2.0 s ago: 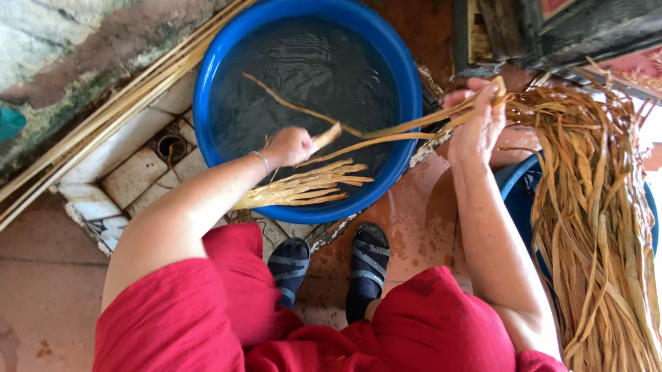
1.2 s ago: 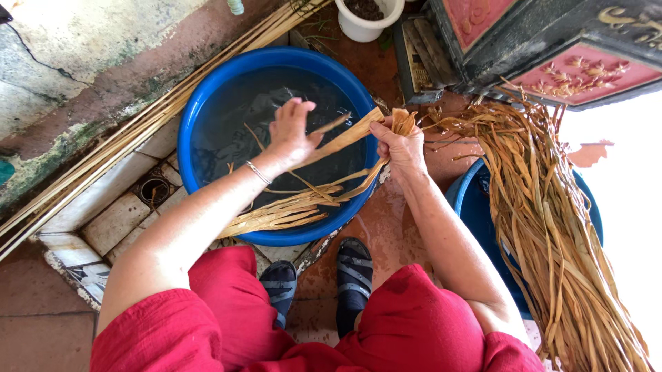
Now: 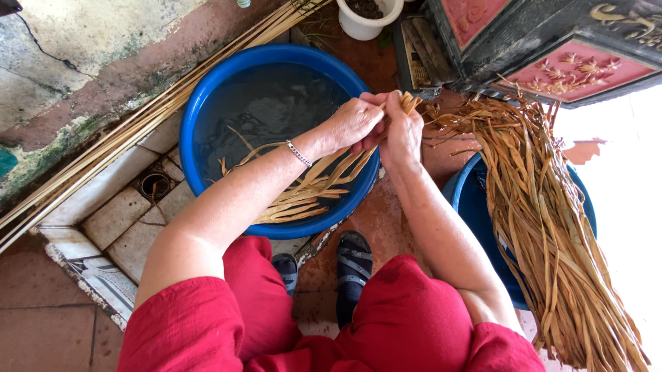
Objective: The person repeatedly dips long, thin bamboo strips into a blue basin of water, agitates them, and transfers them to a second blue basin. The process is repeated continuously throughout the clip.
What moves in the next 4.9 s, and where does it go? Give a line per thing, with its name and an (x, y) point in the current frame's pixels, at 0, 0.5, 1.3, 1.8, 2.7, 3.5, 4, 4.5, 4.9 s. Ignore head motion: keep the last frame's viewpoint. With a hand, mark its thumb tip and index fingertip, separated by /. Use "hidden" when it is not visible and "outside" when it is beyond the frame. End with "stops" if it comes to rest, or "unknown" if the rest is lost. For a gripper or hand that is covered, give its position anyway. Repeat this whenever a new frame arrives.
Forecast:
bunch of long thin bamboo strips: (346, 160) (385, 135) (416, 157) (417, 149) (375, 177) (383, 149) (408, 107) (437, 125) (444, 127)
left hand: (379, 111)/(378, 133) (375, 136)/(369, 157) (320, 174)/(308, 188) (274, 179)/(271, 186) (320, 134)/(325, 127) (380, 118)/(383, 120) (373, 76)/(367, 96) (346, 134)/(338, 151) (301, 156)/(296, 166)
right hand: (398, 90)/(377, 96) (449, 86)/(437, 90) (543, 139)/(540, 135) (532, 125)/(520, 124) (384, 136)/(379, 139) (394, 93)/(381, 97) outside/(429, 20) (506, 52)/(487, 65) (537, 75)/(527, 83)

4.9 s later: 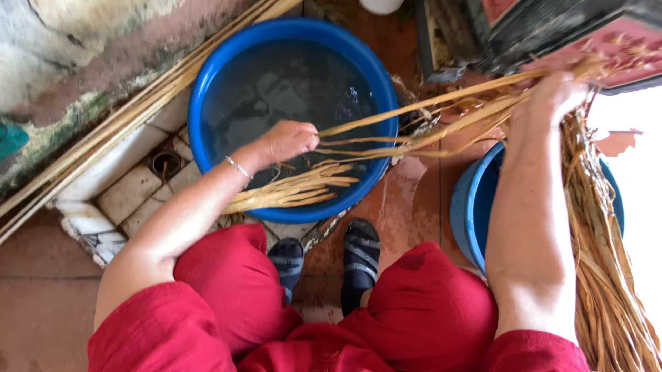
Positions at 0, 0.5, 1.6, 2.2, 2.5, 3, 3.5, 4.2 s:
bunch of long thin bamboo strips: (465, 114) (428, 97) (381, 137) (379, 132) (392, 123) (426, 122) (452, 139) (450, 120)
left hand: (310, 140)/(305, 150) (283, 149)/(287, 140) (339, 115)/(346, 115) (370, 91)/(372, 114) (368, 101)/(369, 125) (356, 136)/(352, 155) (315, 157)/(306, 171) (270, 143)/(274, 136)
right hand: (577, 57)/(564, 66) (530, 38)/(521, 40) (378, 69)/(373, 73) (391, 59)/(381, 72) (421, 51)/(413, 60) (499, 62)/(488, 64) (565, 104)/(570, 97) (577, 72)/(559, 70)

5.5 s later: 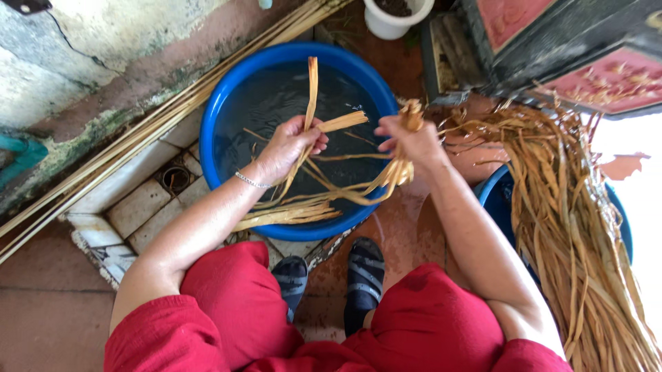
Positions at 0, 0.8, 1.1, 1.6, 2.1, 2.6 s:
bunch of long thin bamboo strips: (393, 174) (379, 159) (376, 157) (379, 162) (403, 148) (428, 155)
left hand: (319, 130)/(322, 128) (374, 124)/(376, 135) (388, 112)/(386, 129) (390, 120)/(392, 138) (380, 146)/(376, 166) (361, 176)/(354, 190)
right hand: (387, 120)/(385, 122) (381, 111)/(383, 111) (393, 101)/(381, 101) (413, 87)/(403, 95) (454, 93)/(445, 95) (507, 114)/(502, 112)

